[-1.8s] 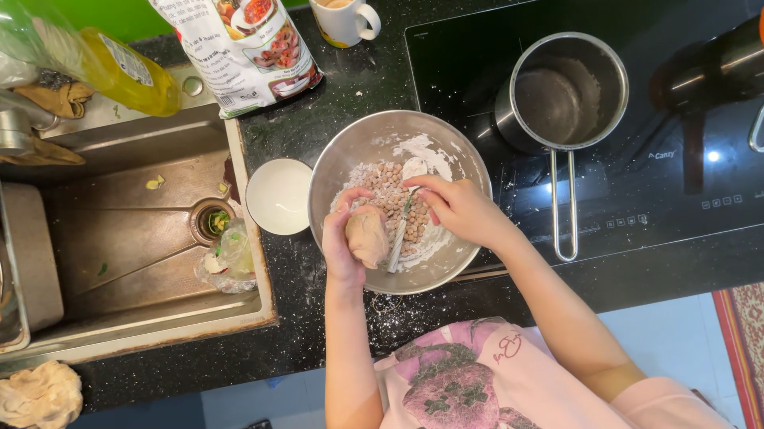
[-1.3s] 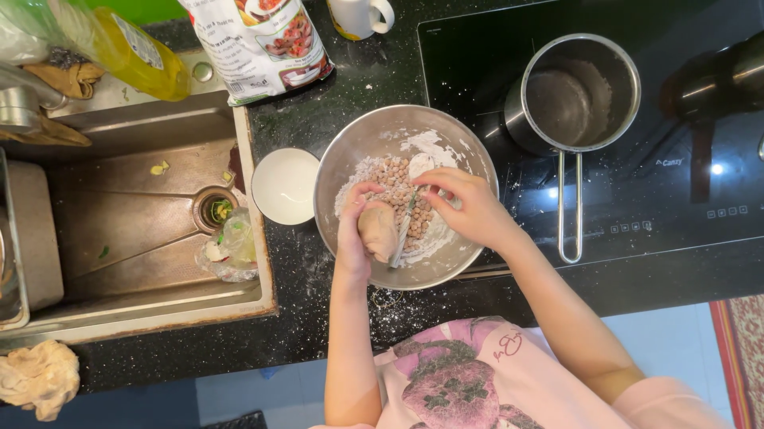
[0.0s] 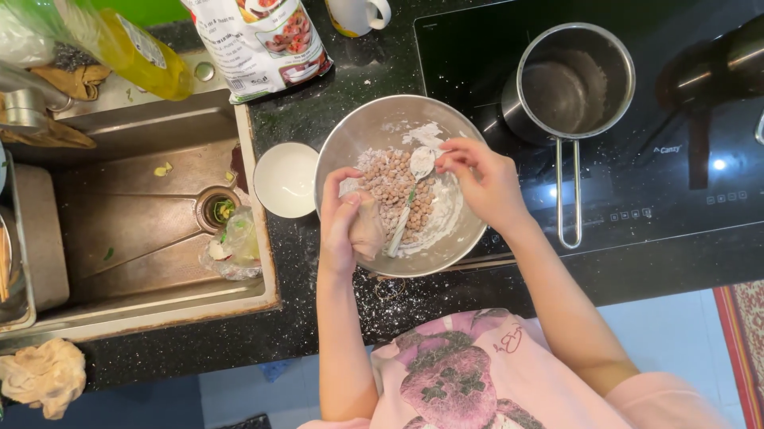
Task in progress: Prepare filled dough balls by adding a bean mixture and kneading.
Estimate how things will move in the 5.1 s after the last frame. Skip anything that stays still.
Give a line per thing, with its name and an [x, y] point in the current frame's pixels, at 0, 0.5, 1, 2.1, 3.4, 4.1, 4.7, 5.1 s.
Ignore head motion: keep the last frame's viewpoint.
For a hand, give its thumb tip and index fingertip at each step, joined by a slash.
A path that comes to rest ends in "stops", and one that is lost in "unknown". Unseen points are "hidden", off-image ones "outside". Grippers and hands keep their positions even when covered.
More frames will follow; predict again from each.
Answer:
beige dough lump: [365, 226] [367, 214] [368, 215] [370, 217] [383, 225] [389, 217] [354, 206] [386, 231]
left hand: [355, 199]/[356, 173] [358, 187]/[358, 163] [360, 195]/[360, 164] [359, 195]/[365, 184] [374, 206]/[376, 188] [407, 203]/[406, 197] [370, 192]/[355, 165] [344, 194]/[380, 197]
right hand: [449, 162]/[443, 149] [438, 161]/[436, 160] [432, 166]/[435, 164] [434, 162]/[426, 132] [439, 185]/[438, 183] [420, 197]/[422, 184] [419, 182]/[406, 153] [402, 266]/[393, 198]

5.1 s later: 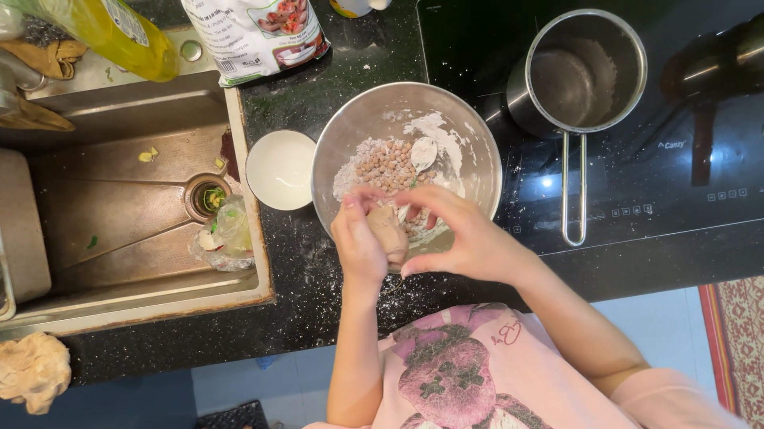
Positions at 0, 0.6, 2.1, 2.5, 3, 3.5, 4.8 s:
beige dough lump: [388, 234] [403, 264] [333, 241] [335, 243] stops
left hand: [345, 196]/[381, 197] [374, 206]/[398, 231] [324, 193]/[336, 219] [326, 195]/[337, 220] stops
right hand: [406, 273]/[396, 201] [414, 252]/[405, 234] [456, 166]/[447, 173] [448, 171]/[437, 171] [434, 182]/[443, 177] [440, 172]/[455, 142] [424, 190]/[424, 161]

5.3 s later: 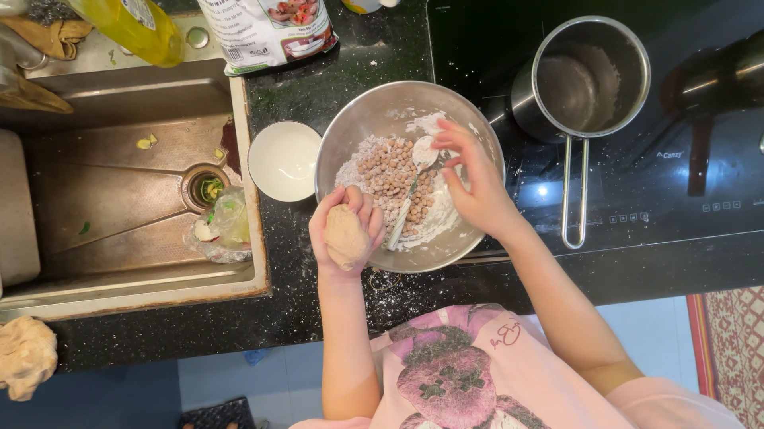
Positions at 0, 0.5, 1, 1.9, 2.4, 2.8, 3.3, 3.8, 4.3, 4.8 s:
beige dough lump: [346, 236] [401, 230] [417, 233] [429, 248] [451, 219] [425, 199] [442, 197] [422, 174] [415, 203] [432, 213]
left hand: [336, 189]/[348, 214] [336, 207]/[391, 209] [396, 231]/[411, 225] [371, 196]/[413, 236] [471, 260]/[417, 151] [420, 192]/[361, 135] [421, 190]/[401, 153] [421, 199]/[403, 167] [387, 180]/[411, 188] [389, 159]/[401, 198]
right hand: [446, 170]/[438, 139] [435, 245]/[419, 185] [427, 213]/[441, 231] [460, 189]/[440, 210] [462, 152]/[380, 158] [451, 157]/[400, 188] [480, 153]/[437, 179] [457, 169]/[436, 126] [436, 187]/[441, 209] [460, 136]/[448, 181]

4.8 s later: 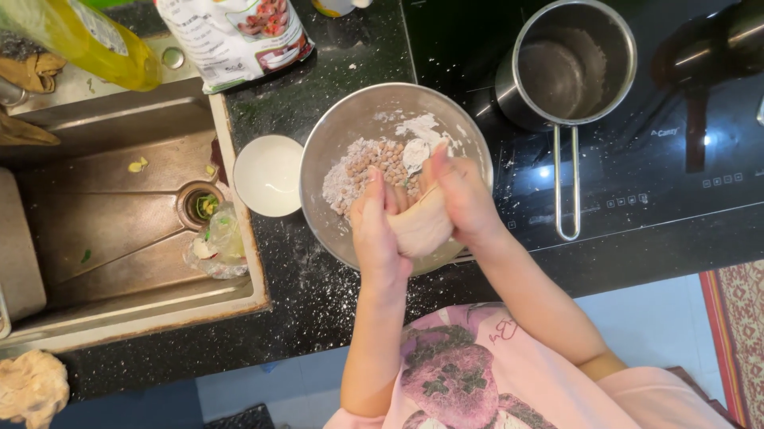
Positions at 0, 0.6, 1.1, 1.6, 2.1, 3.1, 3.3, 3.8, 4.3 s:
beige dough lump: [421, 224] [443, 208] [492, 342] [455, 244] [428, 174] [416, 160] [416, 166] [449, 158] [448, 160]
left hand: [373, 173]/[388, 212] [420, 202]/[394, 143] [335, 198]/[295, 142] [347, 184]/[319, 141] [362, 182]/[358, 166] [395, 179]/[392, 175] [392, 179]/[370, 159] [356, 175]/[355, 166] [339, 166]/[347, 160]
right hand: [443, 144]/[435, 190] [461, 139]/[398, 131] [564, 221]/[482, 286] outside/[580, 344] [474, 107]/[412, 115] [424, 137]/[416, 130] [425, 142]/[419, 132] [467, 119]/[455, 121] [458, 125]/[451, 126]

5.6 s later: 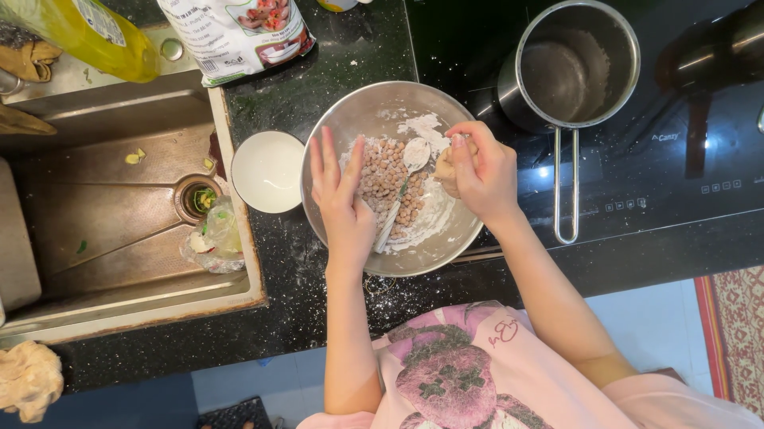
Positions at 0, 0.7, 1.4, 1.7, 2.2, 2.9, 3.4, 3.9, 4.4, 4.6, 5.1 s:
beige dough lump: [449, 170] [443, 203] [441, 210] [447, 196] [446, 197] [447, 194] [451, 197] [436, 220] [422, 205] [426, 200] [437, 191]
left hand: [347, 190]/[364, 140] [429, 211]/[425, 206] [356, 202]/[352, 185] [346, 201]/[351, 197] [365, 204]/[358, 202] [377, 200]/[375, 198] [379, 184]/[364, 143] [415, 217]/[413, 214] [391, 201]/[393, 194] [391, 193]/[395, 189] [395, 193]/[392, 183]
right hand: [455, 139]/[452, 134] [470, 158]/[447, 181] [457, 175]/[452, 189] [464, 162]/[462, 180] [461, 162]/[458, 178] [461, 158]/[461, 175] [467, 161]/[456, 179] [462, 175]/[438, 195] [442, 179]/[438, 187] [442, 177]/[437, 187] [451, 169]/[450, 178]

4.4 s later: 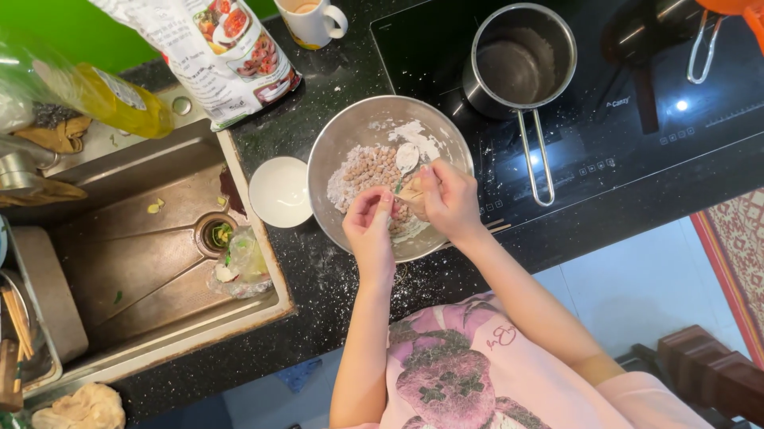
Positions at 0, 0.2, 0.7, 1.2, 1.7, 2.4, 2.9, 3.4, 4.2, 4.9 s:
beige dough lump: [414, 194] [418, 190] [425, 181] [438, 179] [434, 179] [432, 182] stops
left hand: [386, 195]/[387, 189] [386, 189]/[389, 185] [390, 189]/[386, 181] [378, 186]/[375, 189] [365, 180]/[377, 187] [362, 184]/[374, 193] [365, 181]/[377, 182] [370, 181]/[368, 173] [365, 182]/[367, 173] [372, 186]/[386, 193]
right hand: [427, 168]/[425, 177] [428, 167]/[426, 178] [435, 159]/[436, 168] [452, 152]/[445, 165] [447, 153]/[443, 165] [443, 152]/[440, 164] [441, 153]/[436, 164] stops

